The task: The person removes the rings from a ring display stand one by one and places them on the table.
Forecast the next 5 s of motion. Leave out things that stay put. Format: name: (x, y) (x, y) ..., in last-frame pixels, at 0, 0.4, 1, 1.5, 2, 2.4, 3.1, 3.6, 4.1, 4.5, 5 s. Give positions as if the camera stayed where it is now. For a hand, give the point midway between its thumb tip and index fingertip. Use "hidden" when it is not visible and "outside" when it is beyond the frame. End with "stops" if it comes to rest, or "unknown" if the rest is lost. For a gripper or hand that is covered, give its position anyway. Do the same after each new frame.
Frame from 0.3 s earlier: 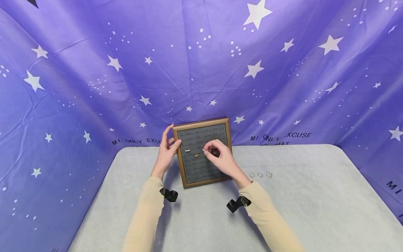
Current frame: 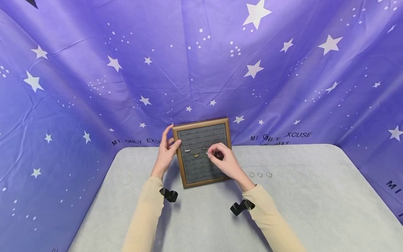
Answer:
thin silver ring: (208, 154) (213, 158) (224, 164) (230, 168) (240, 170) (246, 171) (263, 173) (273, 174) (278, 174) stops
right hand: (211, 155) (217, 158) (228, 165) (235, 170) (244, 172) (250, 172) (269, 173) (279, 173) (285, 176) stops

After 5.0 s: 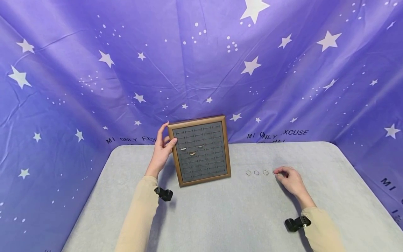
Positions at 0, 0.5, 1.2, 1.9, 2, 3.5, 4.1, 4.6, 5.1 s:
right hand: (280, 175) (281, 174) (267, 168) (243, 157) (239, 156) (196, 149) (188, 151) (185, 152) (187, 155)

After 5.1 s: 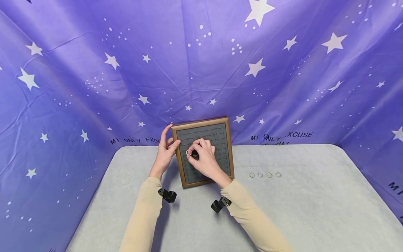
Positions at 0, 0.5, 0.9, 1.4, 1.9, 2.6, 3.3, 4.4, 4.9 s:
bright silver ring: (188, 153) (191, 154) (198, 159) (205, 165) (214, 168) (229, 173) (244, 178) (253, 183) (253, 183)
right hand: (190, 156) (195, 157) (202, 161) (209, 167) (218, 170) (232, 175) (248, 179) (258, 185) (257, 181)

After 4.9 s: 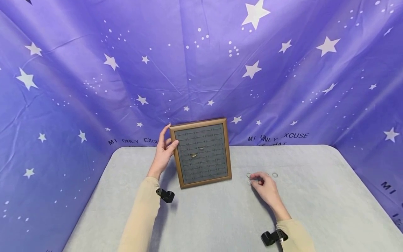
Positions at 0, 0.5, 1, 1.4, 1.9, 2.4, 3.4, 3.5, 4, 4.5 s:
thin dark metal ring: (201, 148) (201, 148) (201, 148) (201, 148) (201, 148) (202, 151) (216, 155) (217, 156) (226, 162) (235, 165)
right hand: (254, 180) (237, 161) (219, 150) (208, 149) (205, 150) (205, 152) (220, 156) (221, 157) (229, 163) (239, 168)

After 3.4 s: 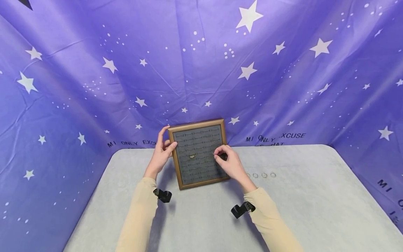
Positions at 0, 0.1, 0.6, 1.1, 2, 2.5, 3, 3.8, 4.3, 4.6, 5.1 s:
thin dark metal ring: (214, 155) (215, 156) (224, 163) (233, 165) (250, 173) (256, 177) (257, 182) hidden hidden hidden (257, 182)
right hand: (218, 156) (219, 157) (227, 163) (237, 168) (256, 174) (262, 179) (263, 184) (257, 178) (237, 173) (230, 170) (215, 167)

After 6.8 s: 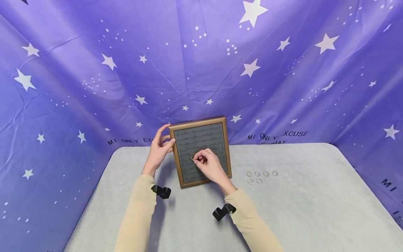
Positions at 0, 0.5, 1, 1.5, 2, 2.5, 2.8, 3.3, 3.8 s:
gold ring: (194, 160) (202, 165) (208, 168) (217, 170) (230, 168) (243, 168) (251, 169) (263, 171) (268, 178)
right hand: (197, 162) (204, 167) (211, 171) (220, 172) (233, 169) (248, 173) (256, 174) (268, 175) (273, 180)

